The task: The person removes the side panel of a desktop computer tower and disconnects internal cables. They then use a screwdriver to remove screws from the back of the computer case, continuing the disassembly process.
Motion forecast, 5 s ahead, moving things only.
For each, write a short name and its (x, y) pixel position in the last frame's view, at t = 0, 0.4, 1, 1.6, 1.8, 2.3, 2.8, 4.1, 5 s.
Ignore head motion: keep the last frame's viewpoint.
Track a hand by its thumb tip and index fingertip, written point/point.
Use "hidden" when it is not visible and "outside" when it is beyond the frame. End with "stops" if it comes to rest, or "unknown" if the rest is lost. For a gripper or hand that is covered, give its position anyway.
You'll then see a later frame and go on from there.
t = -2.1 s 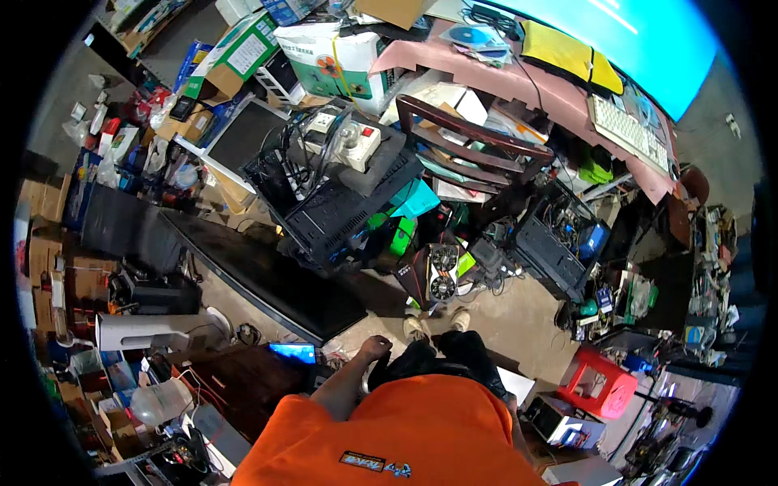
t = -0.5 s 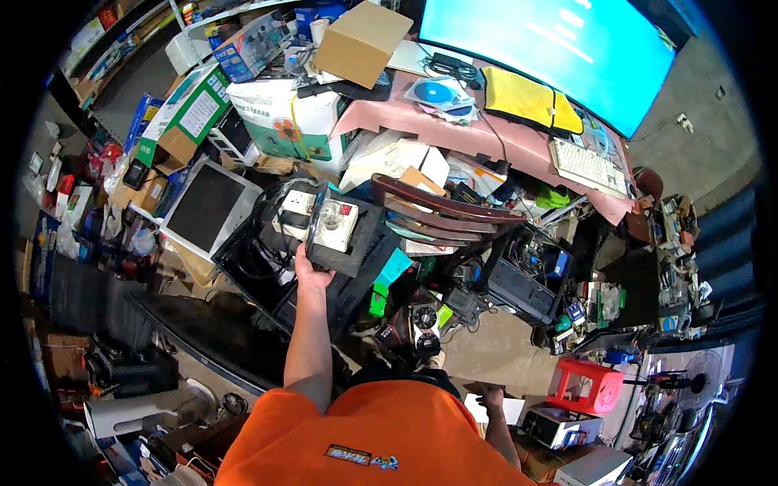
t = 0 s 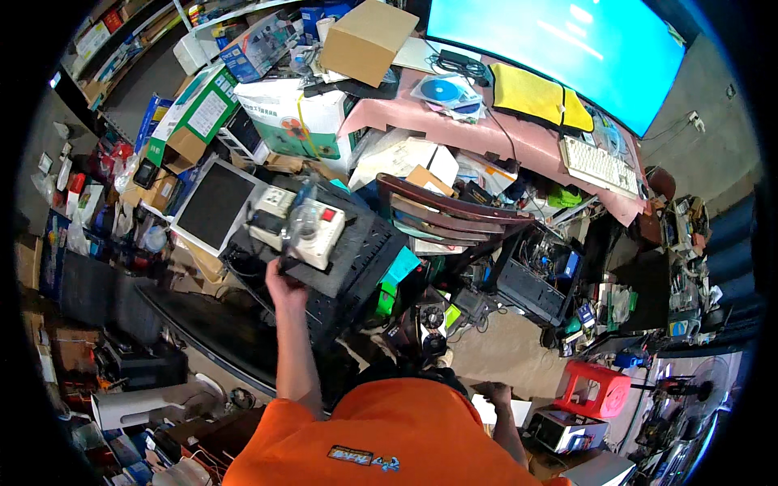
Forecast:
white socket and bulb tester on foam block with cords: (306, 231) (238, 205) (320, 90) (412, 134) (413, 136) (407, 135) (437, 83) (441, 94) (458, 87)
left hand: (278, 256)/(288, 250) (195, 233)/(211, 221) (257, 84)/(279, 82) (372, 119)/(383, 112) (379, 120)/(382, 110) (368, 115)/(371, 102) (396, 73)/(413, 75) (396, 67)/(401, 81) (288, 263)/(275, 275)
right hand: (486, 381)/(483, 385) (507, 295)/(505, 299) (470, 206)/(481, 209) (468, 210)/(478, 211) (468, 210)/(478, 212) (468, 212)/(478, 212) (468, 212)/(477, 211) (466, 213)/(475, 214) (488, 210)/(499, 197)

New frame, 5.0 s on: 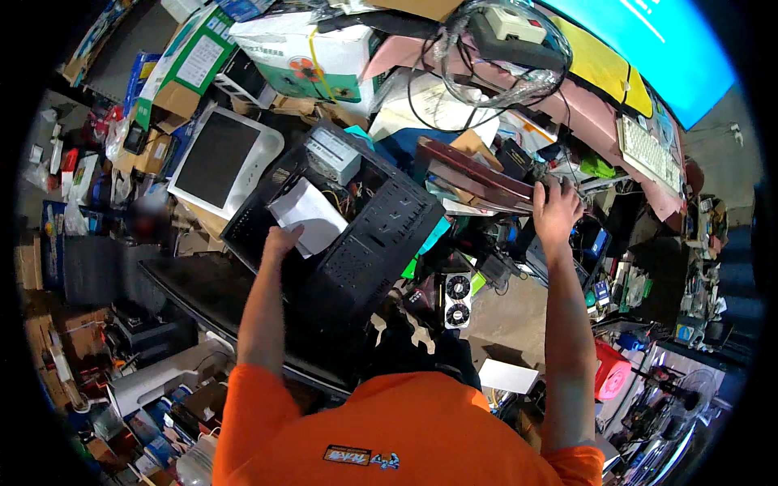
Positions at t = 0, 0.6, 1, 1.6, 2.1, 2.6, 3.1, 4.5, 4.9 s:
white paper sheet: (308, 216) (247, 213) (414, 259) (513, 139) (512, 141) (493, 139) (456, 117) stops
coiled thick black cable: hidden hidden hidden (301, 209) (288, 198) (238, 201) (284, 187) (454, 173) (443, 167)
left hand: (303, 227)/(287, 238) (232, 230)/(236, 224) (392, 289)/(395, 285) (292, 224)/(280, 223) (272, 216)/(266, 211) (197, 229)/(189, 212) (183, 260)/(196, 221) (416, 262)/(418, 262) (366, 266)/(366, 261)
right hand: (540, 189)/(553, 176) (485, 320)/(482, 317) (454, 287)/(459, 283) (529, 151)/(542, 155) (530, 152)/(543, 156) (525, 143)/(540, 145) (402, 271)/(406, 180) (479, 147)/(498, 149) (469, 149)/(491, 152)

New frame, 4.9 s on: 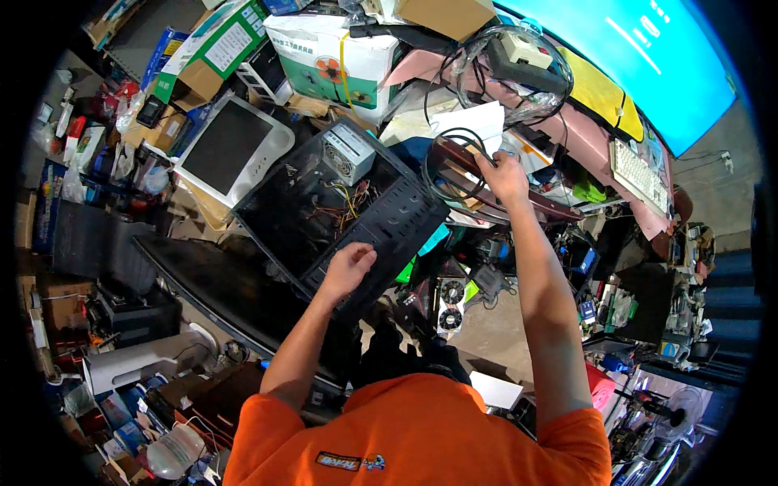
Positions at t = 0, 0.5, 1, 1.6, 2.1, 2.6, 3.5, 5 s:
open black computer case: (340, 216) (340, 216) (340, 216) (339, 214) (342, 215) (333, 232) (455, 295) (581, 389)
coiled thick black cable: (457, 165) (484, 146) (483, 150) (476, 153) stops
left hand: (373, 255)/(373, 252) (352, 270)/(348, 265) (357, 281)/(353, 274) (364, 239)/(349, 227) (375, 235)/(370, 232) (343, 236)/(341, 237) (477, 368)/(464, 343) (536, 441)/(548, 432)
right hand: (479, 155)/(496, 161) (518, 145)/(529, 145) (507, 154)/(525, 159) (525, 168)/(543, 167) (477, 321)/(476, 321) (368, 282)/(398, 270) unknown

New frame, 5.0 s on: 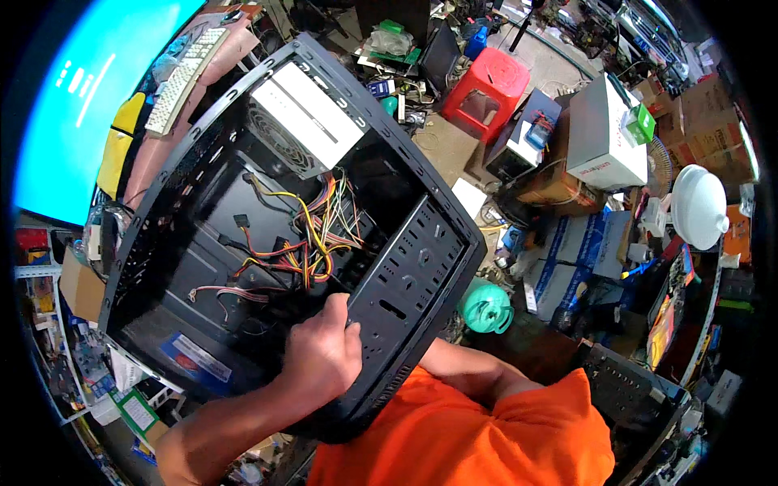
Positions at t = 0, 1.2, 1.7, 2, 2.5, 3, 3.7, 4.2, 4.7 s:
open black computer case: (292, 243) (278, 260) (284, 245) (304, 237) (371, 195) (436, 196) (342, 123) (291, 131) (288, 134)
left hand: (357, 329)/(349, 307) (270, 323)/(255, 334) (271, 305)/(248, 315) (297, 284)/(280, 283) (392, 247)/(361, 243) (484, 236)/(455, 232) (375, 135)/(358, 149) (311, 144)/(297, 151) (306, 155)/(291, 157)

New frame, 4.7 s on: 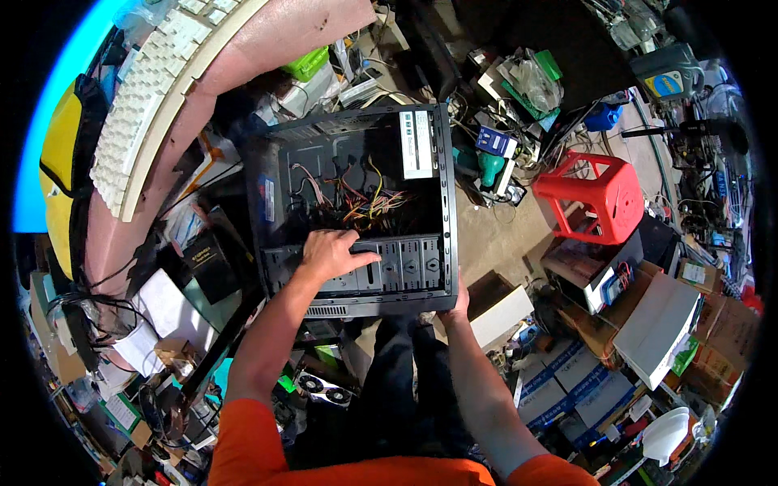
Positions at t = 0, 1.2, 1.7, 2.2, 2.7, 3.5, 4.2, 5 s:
short black data cable: hidden hidden (333, 198) (317, 205) (293, 173) (296, 263) (299, 254) (299, 254)
thin black data cable: hidden hidden hidden hidden hidden hidden (310, 181) (319, 269)
left hand: (374, 260)/(348, 245) (334, 192)/(321, 186) (330, 210)/(318, 195) (331, 223)/(313, 197) (286, 183)/(287, 172) (320, 312)/(302, 282) (322, 208)/(325, 195) (294, 312)/(295, 300)
right hand: (459, 269)/(442, 266) (461, 342)/(466, 331) (459, 341)/(464, 332) (456, 340)/(460, 332) (457, 341)/(462, 333) (461, 338)/(464, 323) (455, 340)/(459, 330) (456, 339)/(459, 323)

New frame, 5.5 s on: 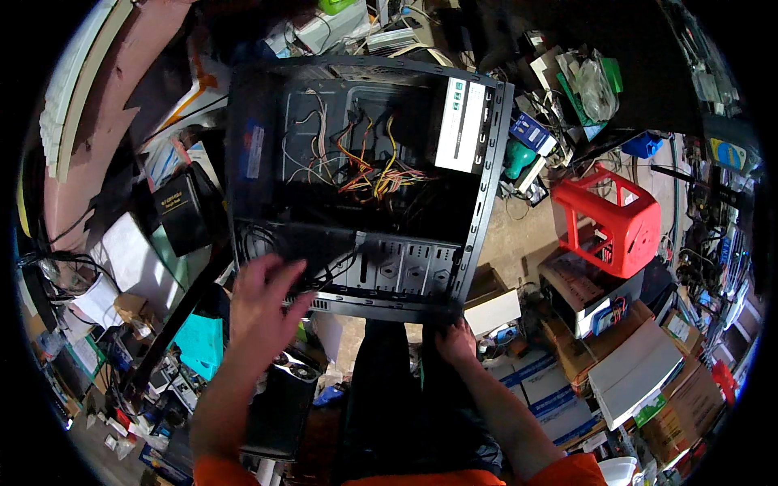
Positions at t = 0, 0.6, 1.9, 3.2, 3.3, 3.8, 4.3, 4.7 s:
multicolored power supply wire bundle: (377, 173) (368, 163) (349, 163) (342, 164) (340, 168) (389, 151) (426, 145) (392, 174)
left hand: (308, 294)/(299, 265) (333, 146)/(327, 149) (305, 161)/(317, 156) (289, 150)/(294, 148) (294, 160)/(292, 157) (373, 177)/(344, 123) (393, 186)/(388, 169) (369, 125)/(389, 122)
right hand: (438, 335)/(446, 323) (435, 337)/(441, 329) (370, 156)/(376, 145) (393, 183)/(390, 169) (391, 183)/(393, 174) (409, 169)/(420, 187) (473, 175)/(459, 190) (426, 230)/(428, 231)

